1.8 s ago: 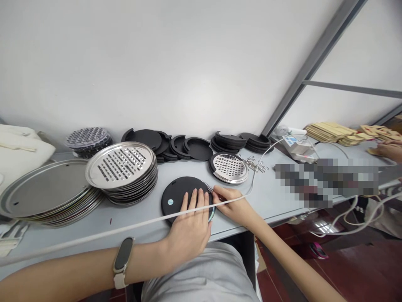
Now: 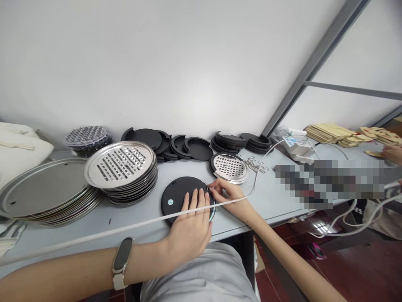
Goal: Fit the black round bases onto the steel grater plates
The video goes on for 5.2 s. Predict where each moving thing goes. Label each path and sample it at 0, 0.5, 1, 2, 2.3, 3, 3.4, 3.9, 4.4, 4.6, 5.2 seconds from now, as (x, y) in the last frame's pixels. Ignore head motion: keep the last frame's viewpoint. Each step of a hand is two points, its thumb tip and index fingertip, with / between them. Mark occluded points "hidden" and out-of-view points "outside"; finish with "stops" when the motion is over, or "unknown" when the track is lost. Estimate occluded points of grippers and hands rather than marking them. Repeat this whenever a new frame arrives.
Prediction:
black round base with steel grater plate: (187, 202) (187, 202) (188, 203) (189, 203) (189, 202) (186, 200) (191, 203) (190, 205) (192, 196) (191, 189) (185, 163)
small metal wire clip: (209, 187) (209, 186) (210, 187) (213, 191) (214, 191) (220, 188) (211, 192) (205, 194) (199, 196) hidden hidden
right hand: (212, 189)/(210, 190) (210, 188)/(211, 190) (211, 189)/(213, 194) (214, 194)/(216, 196) (214, 194)/(216, 196) (220, 190)/(219, 189) (217, 195)/(214, 194) (196, 235)/(189, 200) (192, 226)/(189, 197) (194, 212)/(190, 188) (190, 171)/(193, 162)

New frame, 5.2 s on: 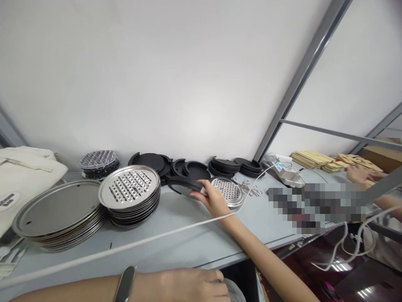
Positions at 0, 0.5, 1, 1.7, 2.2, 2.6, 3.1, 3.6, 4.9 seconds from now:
black round base with steel grater plate: (187, 185) (230, 184) (229, 185) (228, 185) stops
left hand: outside outside outside outside outside outside outside outside (225, 280)/(230, 278)
right hand: (192, 193)/(195, 185) (237, 168)/(239, 179) (234, 172)/(233, 180) (232, 173)/(240, 183) unknown

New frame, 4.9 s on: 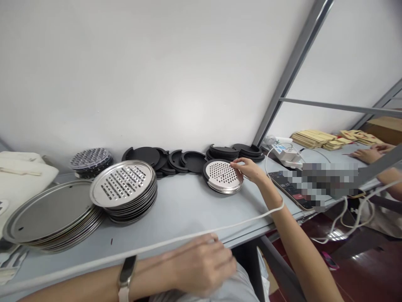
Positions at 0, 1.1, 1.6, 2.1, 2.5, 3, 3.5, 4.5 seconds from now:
small perforated steel disc: (90, 158) (90, 158) (90, 158) (90, 158) (90, 158) (92, 157) (93, 158) (177, 172)
left hand: (225, 264)/(230, 262) (221, 189)/(209, 163) (222, 189)/(207, 163) (201, 194)/(201, 170) (111, 148)/(114, 147) (84, 158)/(79, 162) (99, 156)/(84, 165) (157, 179)/(160, 187)
right hand: (229, 163)/(233, 164) (233, 163)/(235, 169) (233, 163)/(234, 166) (236, 152)/(234, 153) (182, 195)/(178, 197) (184, 198)/(181, 200) (185, 199)/(181, 200) (201, 168)/(194, 176)

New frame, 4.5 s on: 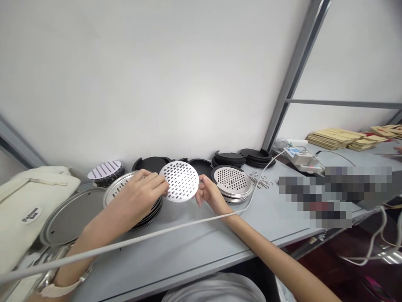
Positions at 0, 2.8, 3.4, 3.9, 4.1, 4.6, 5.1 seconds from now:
small perforated steel disc: (179, 181) (212, 158) (211, 208) (209, 221) (206, 220) (203, 216) (202, 214)
shallow round steel plate: (75, 215) hidden (206, 226) (210, 224) (207, 222) (206, 220) (204, 218)
right hand: (203, 176)/(197, 184) (229, 158)/(226, 166) (225, 194)/(222, 191) (223, 205)/(217, 205) (222, 207)/(217, 206) (220, 208)/(215, 203) (220, 210)/(213, 203)

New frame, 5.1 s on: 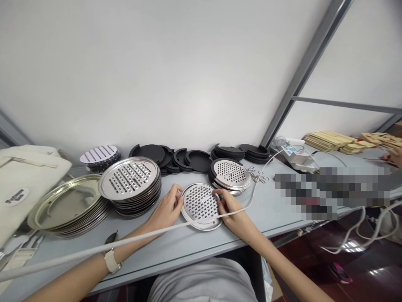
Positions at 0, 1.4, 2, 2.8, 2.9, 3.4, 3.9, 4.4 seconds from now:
left hand: (182, 198)/(184, 194) (195, 224)/(200, 214) (193, 217)/(203, 213) stops
right hand: (219, 201)/(212, 194) (221, 200)/(213, 197) (221, 200)/(213, 198) (221, 205)/(209, 204) (221, 206)/(210, 206) (218, 206)/(207, 200) (216, 209)/(207, 196) (213, 207)/(208, 194)

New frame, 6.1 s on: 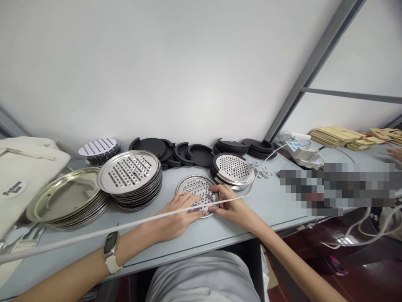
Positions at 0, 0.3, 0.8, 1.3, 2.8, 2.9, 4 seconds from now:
left hand: (192, 213)/(207, 213) (197, 224)/(203, 220) (195, 220)/(203, 220) (192, 220)/(200, 221) (195, 220)/(201, 221) (195, 220)/(200, 221) (172, 186)/(175, 182)
right hand: (212, 207)/(209, 193) (212, 209)/(207, 192) (211, 208)/(208, 199) (211, 206)/(208, 205) (212, 207)/(211, 214) (212, 206)/(209, 210) (207, 213)/(207, 209)

